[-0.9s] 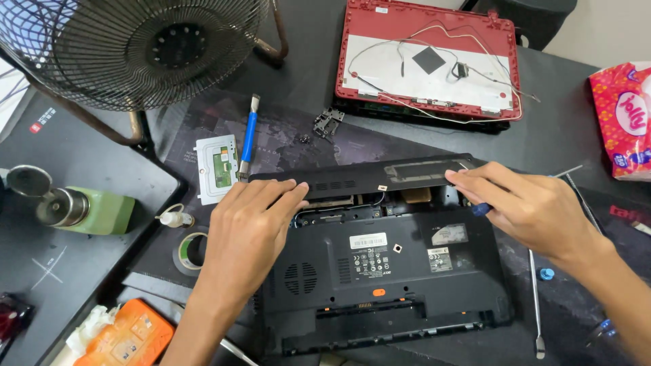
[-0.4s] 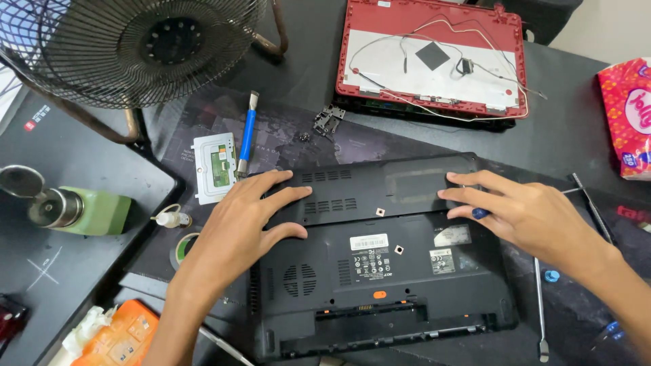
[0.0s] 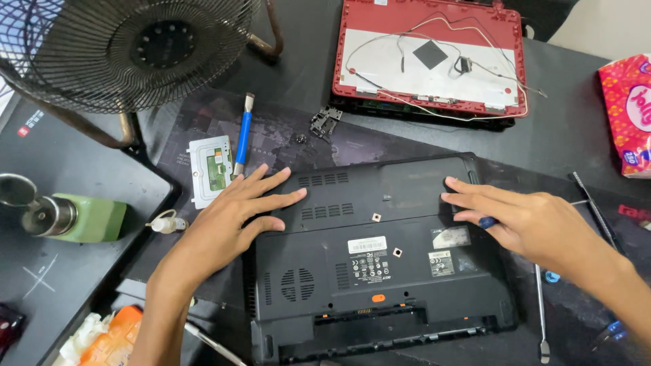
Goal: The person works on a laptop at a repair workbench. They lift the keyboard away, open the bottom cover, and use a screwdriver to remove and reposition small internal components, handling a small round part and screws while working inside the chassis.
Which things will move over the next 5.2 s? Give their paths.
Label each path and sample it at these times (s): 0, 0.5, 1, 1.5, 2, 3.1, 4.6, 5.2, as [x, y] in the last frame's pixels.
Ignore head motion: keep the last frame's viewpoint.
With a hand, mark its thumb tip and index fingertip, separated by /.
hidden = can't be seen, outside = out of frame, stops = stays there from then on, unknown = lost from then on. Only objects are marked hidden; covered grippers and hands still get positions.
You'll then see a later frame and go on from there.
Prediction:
black and blue screwdriver: [512, 217] [522, 255] outside outside outside outside [558, 225] [422, 172]
small round blue cap: [551, 277] [551, 277] [551, 277] [571, 278] [593, 279] [590, 298] hidden hidden
left hand: [284, 227]/[303, 193] [322, 246]/[347, 216] [425, 257]/[423, 235] [535, 298]/[568, 288] [589, 279]/[595, 272] [574, 298]/[579, 287] [338, 235]/[332, 229] [310, 224]/[309, 219]
right hand: [484, 225]/[453, 196] [507, 259]/[469, 209] outside outside [624, 306]/[645, 290] [629, 301]/[649, 284] [581, 228]/[617, 204] [448, 167]/[473, 137]

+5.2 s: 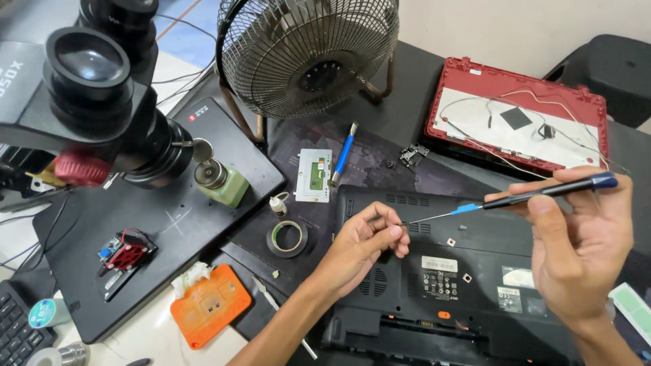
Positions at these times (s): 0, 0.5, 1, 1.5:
black and blue screwdriver: [514, 199] [515, 200] [434, 207] [409, 204]
left hand: [398, 228]/[396, 225] [400, 230]/[400, 220] [373, 201]/[379, 195] [372, 204]/[382, 200]
right hand: [538, 198]/[565, 178] [536, 197]/[571, 174] [450, 211]/[486, 181] [407, 219]/[447, 186]

